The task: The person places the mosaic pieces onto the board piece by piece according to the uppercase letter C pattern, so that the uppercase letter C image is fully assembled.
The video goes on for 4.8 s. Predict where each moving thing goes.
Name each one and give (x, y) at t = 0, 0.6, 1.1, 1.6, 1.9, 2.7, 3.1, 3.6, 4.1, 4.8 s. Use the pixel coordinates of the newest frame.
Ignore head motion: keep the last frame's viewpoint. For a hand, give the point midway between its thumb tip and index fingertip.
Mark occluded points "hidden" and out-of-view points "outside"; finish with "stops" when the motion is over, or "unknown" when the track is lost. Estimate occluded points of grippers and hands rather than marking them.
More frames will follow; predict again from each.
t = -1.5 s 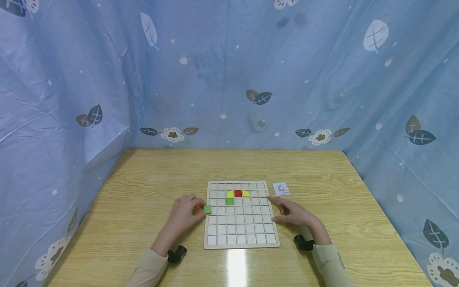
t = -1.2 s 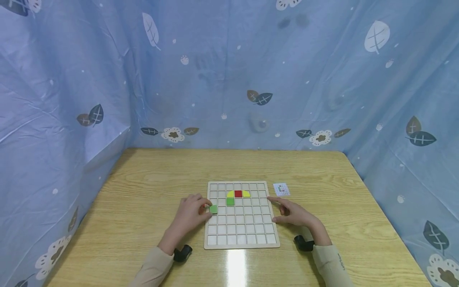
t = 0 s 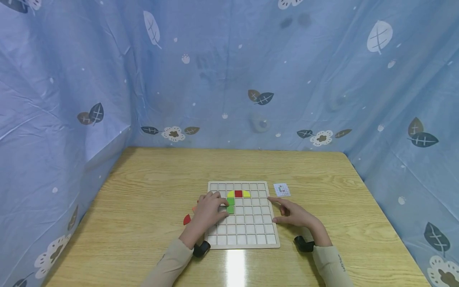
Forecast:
red quarter-circle tile: (187, 219) (187, 219) hidden hidden hidden (188, 219) (188, 218) (193, 219) (205, 219) (220, 219)
left hand: (229, 212) (230, 211) (220, 209) (204, 211) (194, 216) (188, 221) (189, 221) (193, 222) (206, 222) (221, 223)

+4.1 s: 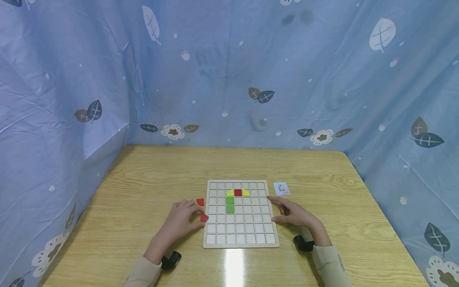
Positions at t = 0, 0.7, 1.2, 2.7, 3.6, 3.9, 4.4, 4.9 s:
red quarter-circle tile: (204, 218) (219, 218) (226, 217) (231, 217) stops
orange square tile: (195, 208) (195, 208) (195, 208) hidden (196, 208) (195, 208) (203, 209) (214, 214)
left hand: (205, 221) (220, 222) (227, 221) (215, 211) (194, 211) (193, 211) (201, 213) (214, 218)

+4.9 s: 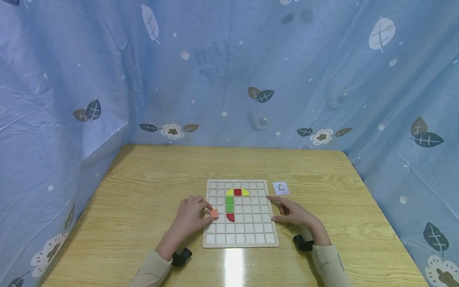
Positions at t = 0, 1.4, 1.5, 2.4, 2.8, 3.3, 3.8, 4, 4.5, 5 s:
orange square tile: (214, 214) (238, 217) stops
left hand: (214, 217) (238, 220) (238, 220) (235, 218) (224, 214) (209, 212) (200, 207) stops

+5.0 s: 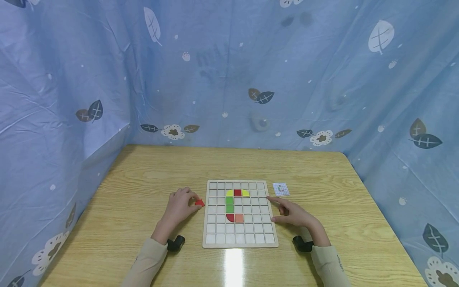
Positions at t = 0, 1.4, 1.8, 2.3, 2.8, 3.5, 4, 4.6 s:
red quarter-circle tile: (200, 203) (223, 210) (233, 214) (240, 215) (243, 216) (245, 217) stops
left hand: (200, 205) (224, 213) (234, 216) (241, 218) (244, 219) stops

